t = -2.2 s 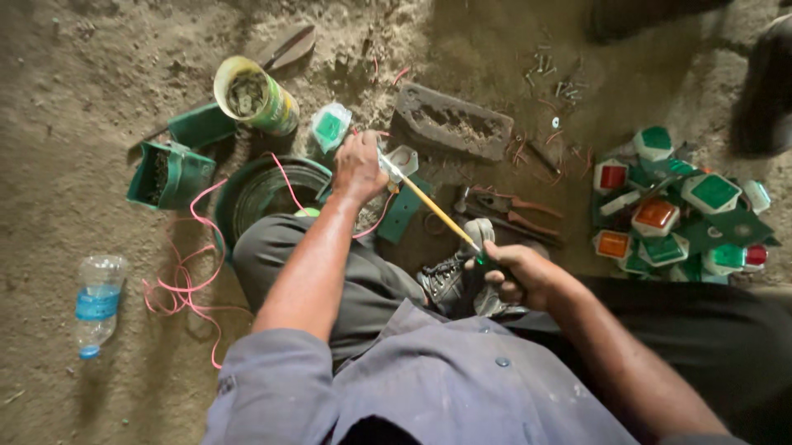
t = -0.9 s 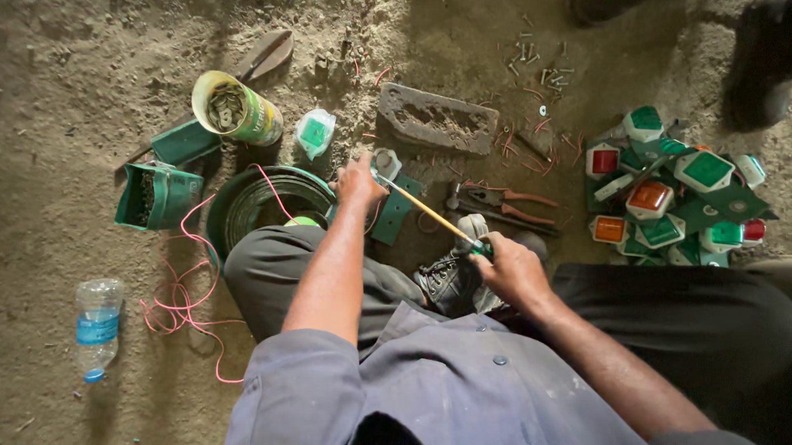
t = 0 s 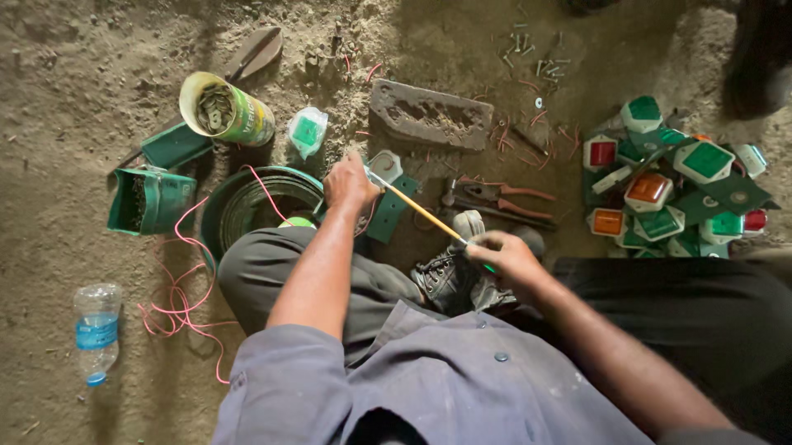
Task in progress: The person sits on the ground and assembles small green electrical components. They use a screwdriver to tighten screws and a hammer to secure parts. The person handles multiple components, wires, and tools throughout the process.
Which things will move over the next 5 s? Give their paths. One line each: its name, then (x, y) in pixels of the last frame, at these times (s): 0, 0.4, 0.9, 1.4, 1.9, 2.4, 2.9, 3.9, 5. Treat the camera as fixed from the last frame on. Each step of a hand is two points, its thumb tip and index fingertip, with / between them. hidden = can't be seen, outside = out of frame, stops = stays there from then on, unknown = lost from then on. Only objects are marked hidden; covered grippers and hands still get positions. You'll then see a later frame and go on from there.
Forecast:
long yellow screwdriver with green handle: (434, 220) (428, 211) (430, 219) (424, 217) (426, 201) (427, 211) (427, 212) (427, 201) (431, 209)
green and white marker lamp: (366, 176) (364, 163) (368, 169) (356, 173) (355, 160) (359, 161) (362, 161) (357, 160) (365, 162)
left hand: (376, 184)/(357, 165) (371, 172)/(355, 148) (369, 175)/(360, 152) (362, 178)/(351, 153) (363, 169)/(348, 143) (362, 168)/(354, 143) (365, 175)/(355, 145) (360, 174)/(349, 151) (365, 179)/(351, 152)
right hand: (471, 244)/(469, 246) (476, 245)/(467, 251) (472, 244)/(471, 261) (468, 244)/(473, 260) (470, 240)/(478, 227) (478, 238)/(471, 255) (472, 241)/(463, 261) (477, 242)/(484, 225) (474, 251)/(477, 245)

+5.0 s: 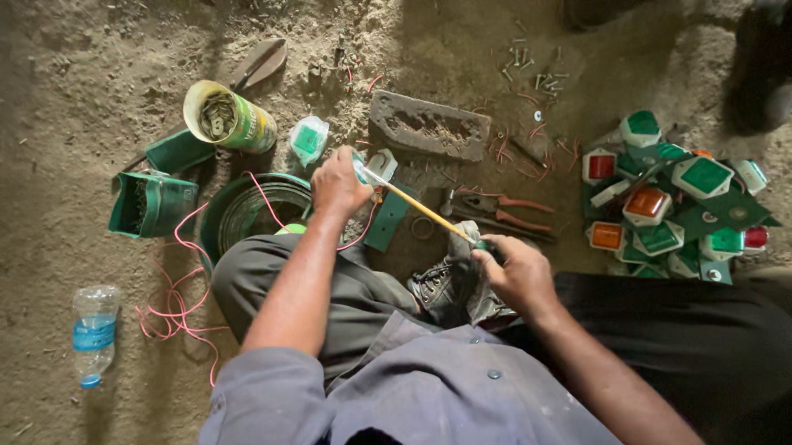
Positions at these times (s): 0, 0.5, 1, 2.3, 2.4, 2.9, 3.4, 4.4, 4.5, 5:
long yellow screwdriver with green handle: (431, 214) (426, 213) (423, 222) (509, 191) (512, 194) (502, 205) (506, 197) stops
green and white marker lamp: (359, 171) (356, 165) (351, 172) (419, 205) (419, 209) (428, 237) stops
green and white marker lamp with red wire: (381, 166) (381, 166) (381, 166) (381, 166) (381, 166) (381, 166) (387, 170) (386, 173) (386, 168) (399, 175)
left hand: (365, 183)/(350, 155) (366, 175)/(351, 146) (361, 181)/(348, 146) (435, 203)/(404, 182) (436, 212)/(409, 190) (420, 194)/(409, 190) (385, 169)/(374, 166) (377, 180)/(367, 170) (375, 176)/(370, 168) (392, 171)/(386, 170)
right hand: (475, 257)/(479, 250) (477, 251)/(471, 246) (473, 258)/(463, 252) (512, 227)/(525, 218) (514, 232)/(529, 222) (504, 219)/(519, 211) (540, 404)/(518, 373) (448, 239)/(440, 215) (442, 223)/(446, 205) (421, 189)/(427, 169)

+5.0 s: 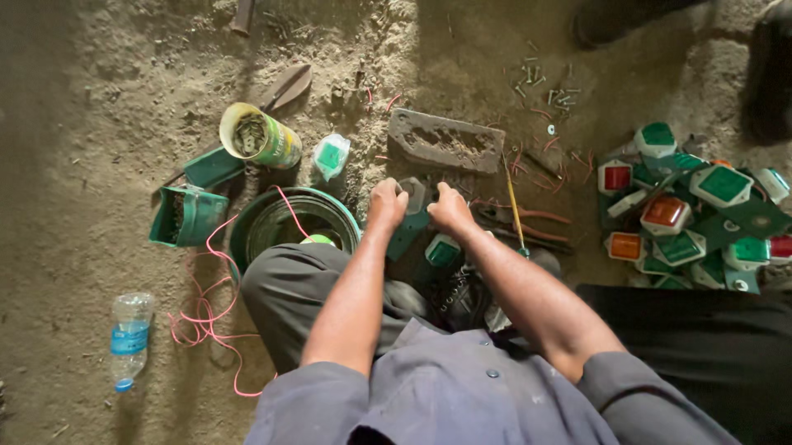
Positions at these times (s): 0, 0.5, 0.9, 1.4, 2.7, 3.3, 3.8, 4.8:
green and white marker lamp with red wire: (411, 195) (401, 189) (370, 175) (405, 197) hidden (408, 237) (410, 215) (411, 233)
flat green mounting plate with holes: (410, 230) (410, 230) (411, 216) (415, 241) (384, 260) (365, 256) (361, 249) (395, 289)
left hand: (404, 191)/(398, 190) (395, 193)/(388, 180) (373, 201)/(384, 188) (393, 223)/(410, 192) (411, 207)/(404, 210) (410, 210)/(408, 203) (410, 198)/(405, 190) (424, 220)/(417, 208)
right hand: (432, 210)/(438, 191) (429, 230)/(419, 219) (451, 214)/(455, 201) (444, 210)/(442, 198) (432, 219)/(432, 204) (426, 232)/(424, 207) (431, 224)/(422, 198) (448, 196)/(448, 197)

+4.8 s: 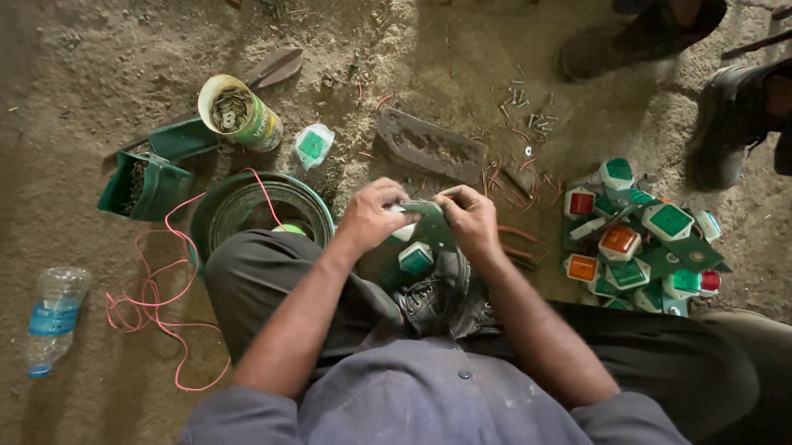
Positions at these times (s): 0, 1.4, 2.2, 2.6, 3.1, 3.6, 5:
green and white marker lamp with red wire: (402, 226) (426, 215) (418, 208) (386, 179) (410, 193) (415, 200) (402, 195)
flat green mounting plate with holes: (434, 230) (439, 220) (427, 238) (397, 216) (402, 230) (403, 238) (394, 229)
left hand: (414, 216)/(408, 205) (428, 224)/(438, 186) (428, 221)/(430, 195) (390, 181)/(403, 183) (417, 195)/(414, 184) (416, 198)/(418, 184) (414, 199)/(401, 171)
right hand: (437, 197)/(436, 199) (460, 186)/(453, 189) (456, 184)/(450, 197) (435, 201)/(432, 212) (421, 227)/(428, 168) (415, 228)/(432, 175) (581, 181)/(669, 105)

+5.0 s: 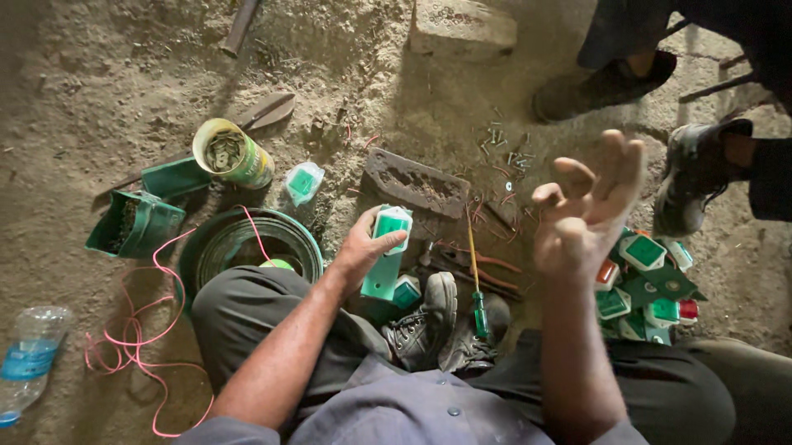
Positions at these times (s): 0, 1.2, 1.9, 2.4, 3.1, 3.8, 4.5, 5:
green and white marker lamp with red wire: (392, 230) (398, 236) (398, 236) (401, 234) (396, 231) (391, 228) (385, 225) (412, 235)
flat green mounting plate with holes: (385, 262) (389, 267) (388, 269) (389, 266) (388, 263) (384, 259) (380, 257) (401, 265)
left hand: (404, 234)/(392, 207) (406, 243)/(398, 212) (406, 246)/(397, 211) (409, 247)/(398, 216) (404, 238)/(391, 213) (390, 227)/(389, 213) (400, 236)/(380, 208) (274, 191)/(270, 188)
right hand: (553, 218)/(624, 152) (393, 269)/(403, 210) (392, 269)/(403, 209) (394, 267)/(405, 209) (402, 260)/(413, 206) (414, 261)/(404, 249) (393, 248)/(406, 208) (410, 238)/(407, 228)

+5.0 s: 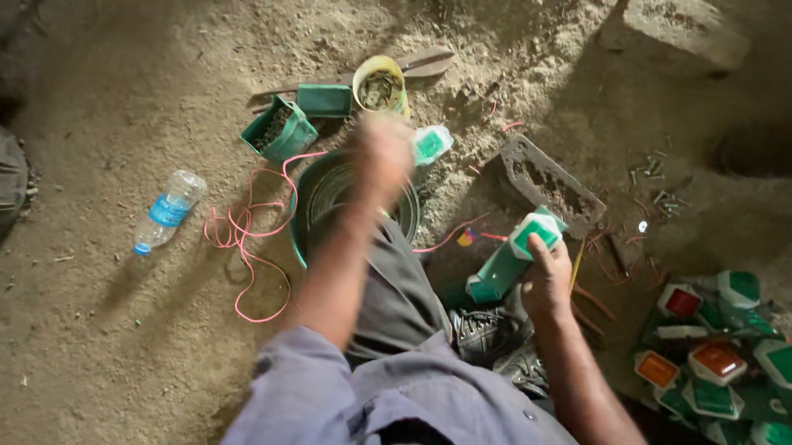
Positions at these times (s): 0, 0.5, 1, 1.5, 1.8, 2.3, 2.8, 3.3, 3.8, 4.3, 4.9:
green and white marker lamp with red wire: (536, 236) (537, 245) (547, 252) (603, 254) (607, 253) (609, 258) (613, 258) (596, 248) (566, 238) (544, 200) (513, 183)
flat green mounting plate with holes: (511, 261) (514, 267) (525, 274) (573, 270) (575, 270) (578, 274) (581, 273) (565, 267) (534, 260) (518, 226) (491, 205)
left hand: (422, 142)/(417, 137) (260, 109)/(257, 111) (275, 138)/(275, 135) (266, 118)/(267, 115) (444, 175)/(445, 171) (481, 236)/(474, 238) (414, 134)/(414, 124) (271, 103)/(268, 98) (562, 250)/(555, 217) (549, 218)/(540, 184) (515, 193)/(518, 181)
right hand: (534, 238)/(531, 227) (532, 243)/(534, 231) (546, 249)/(545, 239) (605, 249)/(596, 241) (613, 250)/(602, 242) (616, 255)/(606, 248) (619, 253)/(608, 247) (597, 243)/(590, 234) (578, 243)/(564, 222) (547, 226)/(536, 222) (500, 265)/(496, 268)

